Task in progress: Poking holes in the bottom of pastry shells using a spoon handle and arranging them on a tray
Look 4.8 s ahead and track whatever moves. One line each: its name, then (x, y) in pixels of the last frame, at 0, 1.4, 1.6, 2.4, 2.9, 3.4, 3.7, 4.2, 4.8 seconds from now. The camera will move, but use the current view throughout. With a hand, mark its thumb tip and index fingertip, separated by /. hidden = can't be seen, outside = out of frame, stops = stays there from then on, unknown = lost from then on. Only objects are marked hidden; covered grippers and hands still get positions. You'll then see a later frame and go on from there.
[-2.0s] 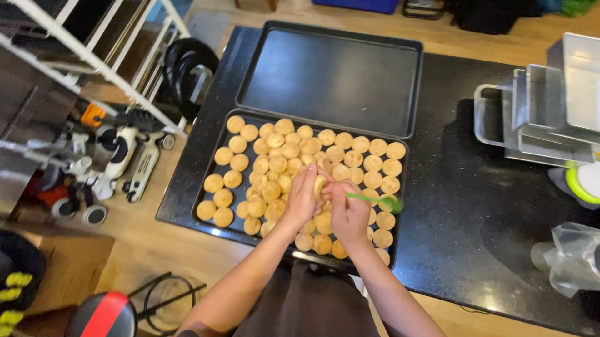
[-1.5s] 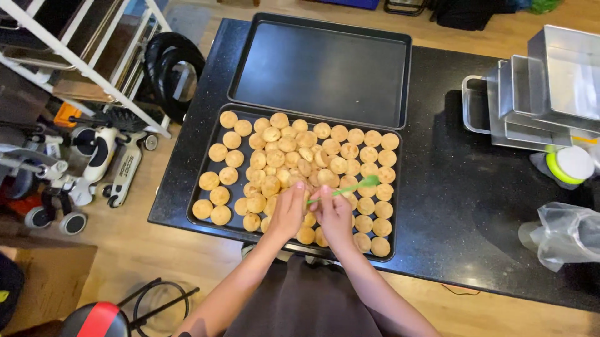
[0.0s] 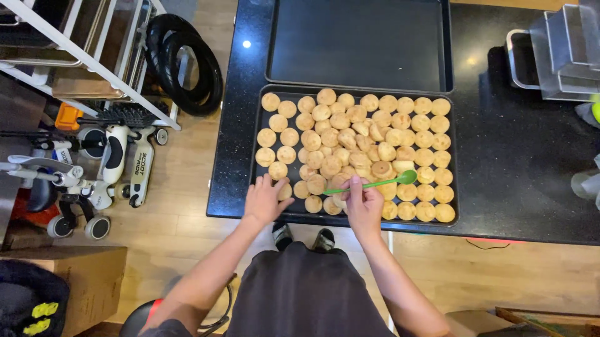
green plastic spoon: (371, 184) (323, 174) (325, 177) (341, 175) (325, 190) (324, 188) (343, 180) (350, 178) (335, 183)
round golden pastry shell: hidden (274, 216) (270, 216) (282, 203) (275, 193) (277, 195) (290, 193) (302, 187) (297, 193)
round golden pastry shell: (283, 191) (271, 191) (271, 192) (284, 180) (276, 169) (278, 170) (269, 171) (265, 184) (260, 199)
left hand: (291, 203)/(287, 182) (261, 174)/(290, 175) (262, 170)/(291, 174) (273, 161)/(301, 169) (260, 157)/(291, 156) (263, 158)/(298, 156) (261, 162)/(270, 160) (281, 179)/(287, 172) (292, 176)/(309, 174)
right hand: (356, 176)/(341, 188) (295, 169)/(286, 186) (293, 173)/(280, 189) (317, 165)/(305, 176) (295, 182)/(286, 198) (290, 183)/(282, 199) (319, 174)/(303, 189) (333, 170)/(316, 183) (310, 176)/(301, 188)

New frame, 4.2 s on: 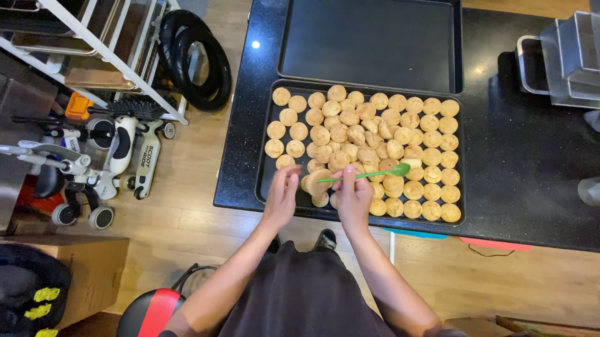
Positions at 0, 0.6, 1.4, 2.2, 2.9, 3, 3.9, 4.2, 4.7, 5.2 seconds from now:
green plastic spoon: (366, 175) (350, 179) (360, 181) (371, 185) (360, 165) (362, 164) (360, 138) (390, 171) (339, 191) (352, 180)
round golden pastry shell: (282, 176) (276, 191) hidden hidden hidden hidden hidden hidden hidden hidden
round golden pastry shell: (285, 163) (285, 163) (285, 163) (296, 176) (306, 189) (305, 189) (312, 189) (302, 177) (304, 176) hidden
left hand: (296, 173)/(302, 168) (306, 172)/(323, 170) (304, 200)/(297, 189) (311, 164)/(306, 149) (298, 144)/(320, 140) (297, 147)/(322, 145) (316, 154)/(332, 155) (287, 139)/(309, 135) (288, 140)/(308, 136) (300, 148)/(299, 145)
right hand: (349, 166)/(331, 179) (327, 171)/(317, 183) (347, 176)/(334, 187) (357, 177)/(342, 188) (329, 148)/(318, 160) (333, 149)/(320, 161) (336, 143)/(325, 164) (374, 155)/(346, 168) (312, 176)/(309, 186) (338, 171)/(324, 184)

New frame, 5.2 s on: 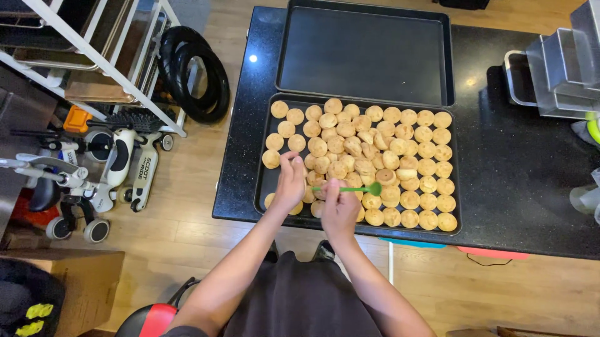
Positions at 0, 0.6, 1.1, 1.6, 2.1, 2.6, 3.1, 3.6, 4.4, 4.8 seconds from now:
green plastic spoon: (349, 189) (366, 200) (359, 192) (345, 170) (361, 147) (348, 177) (349, 173) (353, 177) (379, 181) (376, 172)
round golden pastry shell: (271, 159) hidden hidden (295, 191) (303, 192) (297, 186) (299, 189) hidden hidden hidden
round golden pastry shell: (275, 141) (279, 142) (282, 139) (307, 160) (306, 163) (311, 158) (307, 162) (282, 155) hidden hidden
round golden pastry shell: (286, 129) (286, 129) (286, 129) (286, 129) (286, 129) (286, 129) (286, 129) (286, 129) (290, 120) (299, 123)
left hand: (297, 158)/(296, 156) (287, 162)/(279, 137) (290, 151)/(282, 136) (291, 150)/(315, 145) (297, 160)/(311, 147) (294, 152)/(312, 143) (292, 154)/(307, 148) (288, 155)/(280, 148) (298, 152)/(296, 123) (298, 133)/(288, 120)
right hand: (335, 181)/(322, 194) (353, 191)/(339, 202) (345, 182)/(332, 195) (315, 152)/(307, 168) (333, 145)/(318, 165) (314, 171)/(303, 188) (321, 172)/(308, 187) (339, 171)/(325, 185) (365, 172)/(349, 182) (363, 162)/(347, 173)

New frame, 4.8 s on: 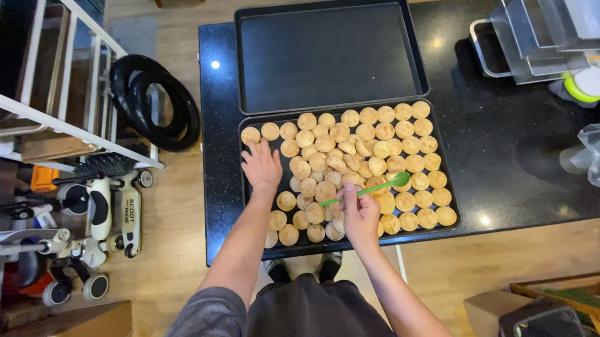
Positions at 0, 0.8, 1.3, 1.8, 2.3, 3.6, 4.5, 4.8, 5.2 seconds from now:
green plastic spoon: (366, 191) (360, 182) (364, 200) (368, 185) (395, 184) (351, 186) (348, 165) (341, 146) (314, 158)
round golden pastry shell: (273, 159) (304, 181) (308, 195) (308, 193) (303, 186) (284, 162) hidden hidden hidden
round golden pastry shell: hidden (301, 211) (308, 223) (311, 216) (303, 207) hidden hidden hidden hidden
round golden pastry shell: (250, 136) (250, 136) (250, 136) (250, 136) (250, 136) (250, 136) (260, 151) (263, 157) (267, 188)
round golden pastry shell: (270, 131) (270, 131) (270, 131) (270, 131) (270, 131) (270, 131) (272, 138) (267, 132) (272, 154)
left hand: (276, 152)/(263, 141) (283, 165)/(305, 156) (285, 176)/(306, 166) (290, 175)/(307, 167) (285, 170)/(301, 164) (281, 158)/(279, 154) (282, 148)/(280, 135) (257, 125)/(273, 121) (258, 144)/(284, 138)
right hand: (350, 184)/(336, 198) (329, 170)/(319, 187) (325, 188)/(314, 203) (337, 176)/(319, 188) (369, 175)/(346, 195) (331, 182)/(322, 194) (331, 156)/(317, 167) (321, 133)/(304, 147) (278, 145)/(273, 165)

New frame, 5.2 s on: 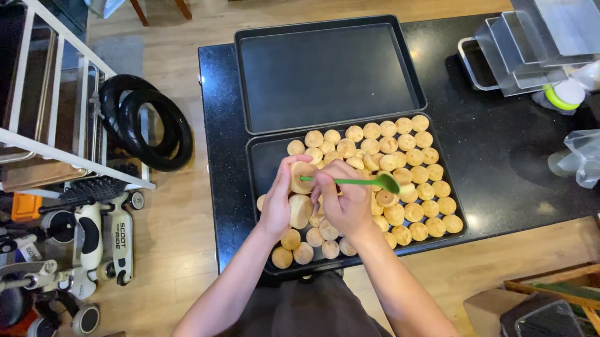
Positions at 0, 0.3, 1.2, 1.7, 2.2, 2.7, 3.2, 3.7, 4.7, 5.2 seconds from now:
green plastic spoon: (352, 182) (361, 194) (401, 202) (419, 216) (359, 234) (385, 207) (412, 223) (412, 222) (412, 211) (475, 240)
round golden pastry shell: (299, 211) (314, 220) (316, 216) (312, 219) (317, 218) hidden hidden hidden hidden hidden
round golden pastry shell: (302, 177) (316, 185) (317, 184) (314, 189) (317, 191) (273, 157) (260, 155) (260, 155) (269, 150) (261, 154)
left hand: (284, 167)/(308, 159) (293, 173)/(315, 165) (297, 175)/(319, 169) (301, 177)/(318, 172) (300, 183)/(305, 178) (278, 155)/(271, 151) (302, 183)/(302, 154) (300, 182)/(300, 160) (273, 144)/(263, 143) (313, 193)/(304, 174)
right hand: (318, 171)/(310, 189) (321, 185)/(315, 197) (370, 184)/(352, 201) (384, 203)/(363, 219) (332, 224)/(325, 228) (374, 198)/(357, 206) (399, 213)/(381, 222) (397, 212)/(380, 223) (396, 201)/(381, 214) (463, 228)/(444, 233)

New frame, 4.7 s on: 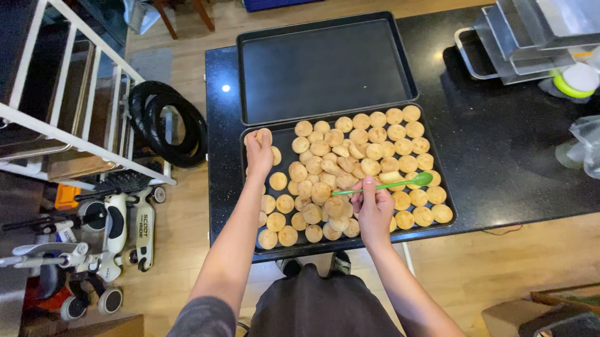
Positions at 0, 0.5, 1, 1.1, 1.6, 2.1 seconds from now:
green plastic spoon: (384, 186) (456, 221) (429, 205) (424, 202) (392, 177) (357, 136)
left hand: (266, 131)/(259, 132) (299, 174)/(291, 157) (341, 197)/(336, 178) (334, 196)/(337, 187) (287, 187)/(288, 191) (261, 148)/(255, 146)
right hand: (369, 177)/(354, 189) (444, 209)/(425, 213) (417, 197)/(408, 198) (412, 195)/(403, 195) (387, 171)/(374, 181) (350, 141)/(352, 140)

